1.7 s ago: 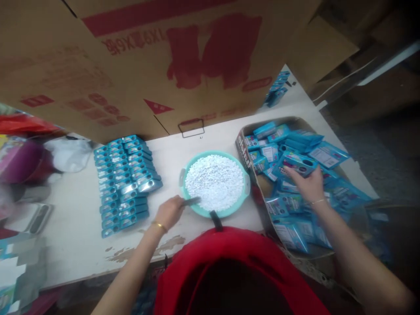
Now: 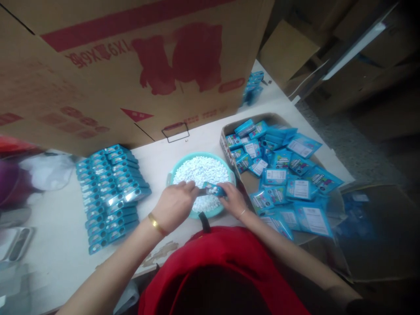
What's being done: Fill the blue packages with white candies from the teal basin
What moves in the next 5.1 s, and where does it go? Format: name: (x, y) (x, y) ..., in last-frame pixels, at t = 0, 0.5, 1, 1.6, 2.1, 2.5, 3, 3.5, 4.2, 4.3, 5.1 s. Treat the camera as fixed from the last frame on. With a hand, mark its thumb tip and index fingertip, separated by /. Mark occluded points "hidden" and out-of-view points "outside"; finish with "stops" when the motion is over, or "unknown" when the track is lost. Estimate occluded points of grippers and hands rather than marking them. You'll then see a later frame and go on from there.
metal scoop: (202, 192) (197, 187) (195, 185) (191, 182) (197, 191) (197, 190) (206, 190) (201, 188) (202, 189) (203, 190) (198, 185)
blue candy package: (214, 189) (220, 187) (215, 186) (214, 188) (225, 184) (216, 186) (213, 189) (224, 185) (217, 186) (216, 187) (224, 187)
left hand: (195, 195)/(196, 198) (197, 193)/(199, 191) (186, 196)/(189, 192) (179, 191)/(181, 191) (199, 193)/(200, 190) (188, 197)/(191, 192) (192, 193)/(194, 193) (203, 193)/(204, 190) (192, 195)/(194, 191) (196, 195)/(196, 193) (200, 189)/(202, 186)
right hand: (221, 196)/(215, 186) (225, 196)/(224, 184) (225, 196)/(218, 183) (221, 195)/(218, 186) (227, 193)/(231, 182) (223, 194)/(220, 184) (220, 196)/(216, 186) (226, 194)/(230, 183) (223, 194)/(218, 183) (222, 195)/(217, 185) (226, 195)/(229, 185)

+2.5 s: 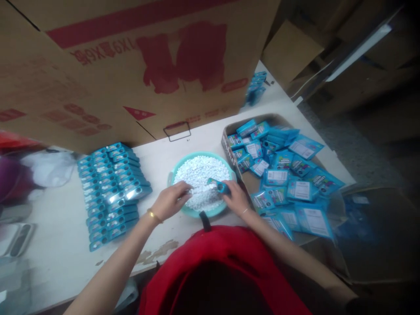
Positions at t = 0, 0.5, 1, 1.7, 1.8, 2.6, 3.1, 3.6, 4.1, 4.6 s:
metal scoop: (199, 189) (208, 189) (202, 187) (204, 188) (205, 188) (200, 183) (199, 186) (209, 191) (204, 194) (140, 197)
blue candy package: (219, 186) (215, 188) (227, 184) (218, 185) (218, 187) (227, 186) (221, 187) (217, 191) (211, 196) (134, 194)
left hand: (190, 195)/(193, 191) (194, 191)/(196, 192) (204, 192)/(205, 189) (194, 193)/(196, 190) (198, 194)/(198, 192) (201, 188)/(203, 185) (189, 192)/(191, 187) (194, 194)/(198, 196) (194, 203)/(194, 196) (140, 207)/(137, 203)
right hand: (225, 193)/(222, 183) (222, 195)/(218, 185) (228, 193)/(232, 182) (225, 194)/(220, 183) (224, 194)/(218, 184) (228, 195)/(231, 184) (225, 194)/(223, 184) (220, 197)/(217, 187) (222, 192)/(221, 177) (242, 165)/(237, 164)

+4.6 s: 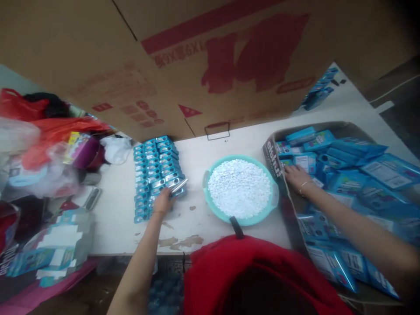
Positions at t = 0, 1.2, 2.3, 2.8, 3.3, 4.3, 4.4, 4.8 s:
metal scoop: (178, 186) (240, 195) (223, 188) (240, 191) (252, 198) (240, 195) (239, 194) (251, 200)
blue candy package: (289, 166) (274, 198) (268, 196) (275, 196) (256, 196) (266, 201) (265, 199) (258, 200)
left hand: (177, 195)/(175, 191) (231, 198)/(231, 195) (219, 191)/(218, 192) (231, 194)/(231, 191) (245, 200)/(239, 199) (232, 194)/(232, 190) (230, 196)/(231, 192) (243, 201)/(237, 201)
right hand: (288, 176)/(280, 173) (274, 206)/(279, 196) (268, 204)/(271, 193) (273, 204)/(278, 194) (264, 206)/(259, 193) (266, 210)/(269, 199) (265, 207)/(269, 196) (262, 208)/(258, 196)

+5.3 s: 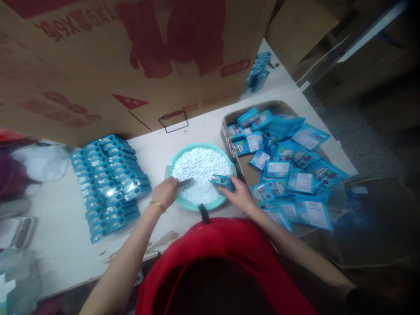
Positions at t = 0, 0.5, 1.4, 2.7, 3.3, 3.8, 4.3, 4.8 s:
metal scoop: (186, 182) (199, 184) (186, 181) (199, 178) (143, 193) (135, 195) (187, 199) (197, 189)
blue candy package: (222, 181) (224, 183) (222, 179) (215, 182) (149, 201) (138, 197) (140, 202) (140, 202)
blue candy package: (278, 169) (278, 169) (278, 169) (278, 169) (278, 169) (277, 157) (240, 187) (240, 220)
left hand: (182, 187)/(181, 187) (189, 188)/(190, 185) (181, 185)/(180, 185) (197, 192)/(194, 177) (148, 207)/(141, 203) (139, 202)/(133, 197) (180, 205)/(181, 206) (200, 189)/(199, 186)
right hand: (221, 188)/(223, 178) (224, 190)/(227, 179) (223, 186)/(225, 176) (214, 189)/(215, 178) (269, 171)/(269, 157) (268, 166)/(284, 146) (256, 179)/(238, 177) (245, 219)/(236, 203)

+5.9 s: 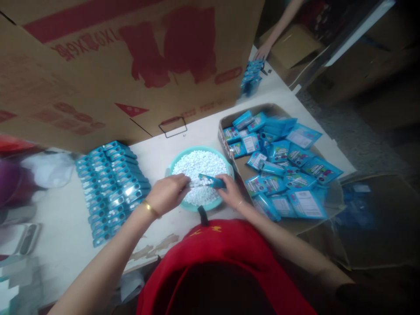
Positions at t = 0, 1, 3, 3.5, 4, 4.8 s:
blue candy package: (212, 181) (223, 179) hidden hidden (223, 172) (210, 182)
right hand: (219, 188)/(216, 180) (225, 188)/(230, 181) unknown

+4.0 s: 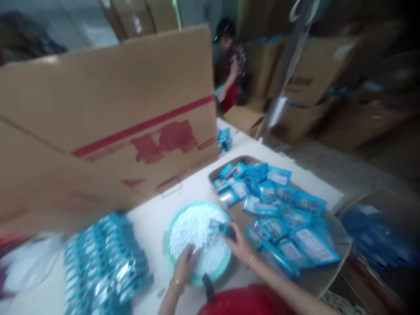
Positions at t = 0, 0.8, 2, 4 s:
metal scoop: (197, 250) (199, 248) (198, 250) (146, 280)
blue candy package: (222, 228) (212, 244) (215, 244) (131, 286)
left hand: (200, 255)/(202, 250) (185, 257)/(191, 260) (189, 259)/(189, 260) (149, 293)/(142, 290)
right hand: (225, 239)/(225, 228) (221, 249)/(214, 239) (221, 251)/(216, 241) (267, 217)/(263, 204)

